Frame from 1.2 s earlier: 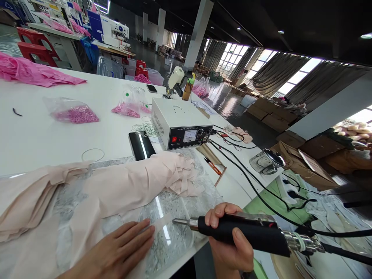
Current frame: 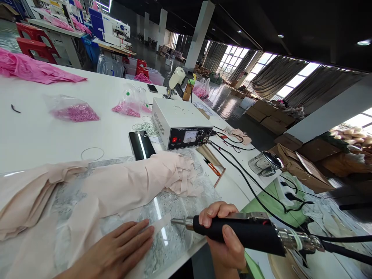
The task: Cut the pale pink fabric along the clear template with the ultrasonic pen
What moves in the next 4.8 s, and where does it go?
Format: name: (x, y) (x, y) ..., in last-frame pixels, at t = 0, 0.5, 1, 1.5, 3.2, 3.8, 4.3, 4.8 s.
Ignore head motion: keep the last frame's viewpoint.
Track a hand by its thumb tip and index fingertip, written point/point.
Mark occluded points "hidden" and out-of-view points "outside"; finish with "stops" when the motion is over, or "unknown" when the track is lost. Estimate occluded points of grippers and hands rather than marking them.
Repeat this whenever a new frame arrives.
black ultrasonic cutting pen: (241, 232) (236, 225) (229, 227) (221, 227) (248, 242) (249, 240) (256, 243) (265, 259)
pale pink fabric piece: (42, 252) (42, 252) (26, 264) (26, 265) (21, 276) outside outside outside
left hand: (122, 258)/(158, 244) (122, 255)/(157, 242) (126, 257)/(158, 244) (124, 256)/(158, 243) outside/(127, 275) outside/(139, 264) outside/(143, 254) outside/(144, 256)
right hand: (228, 224)/(221, 218) (223, 218)/(216, 211) (217, 224)/(210, 213) (207, 222)/(201, 214) (226, 241)/(217, 225) (228, 242)/(219, 226) (232, 244)/(223, 231) (242, 261)/(231, 245)

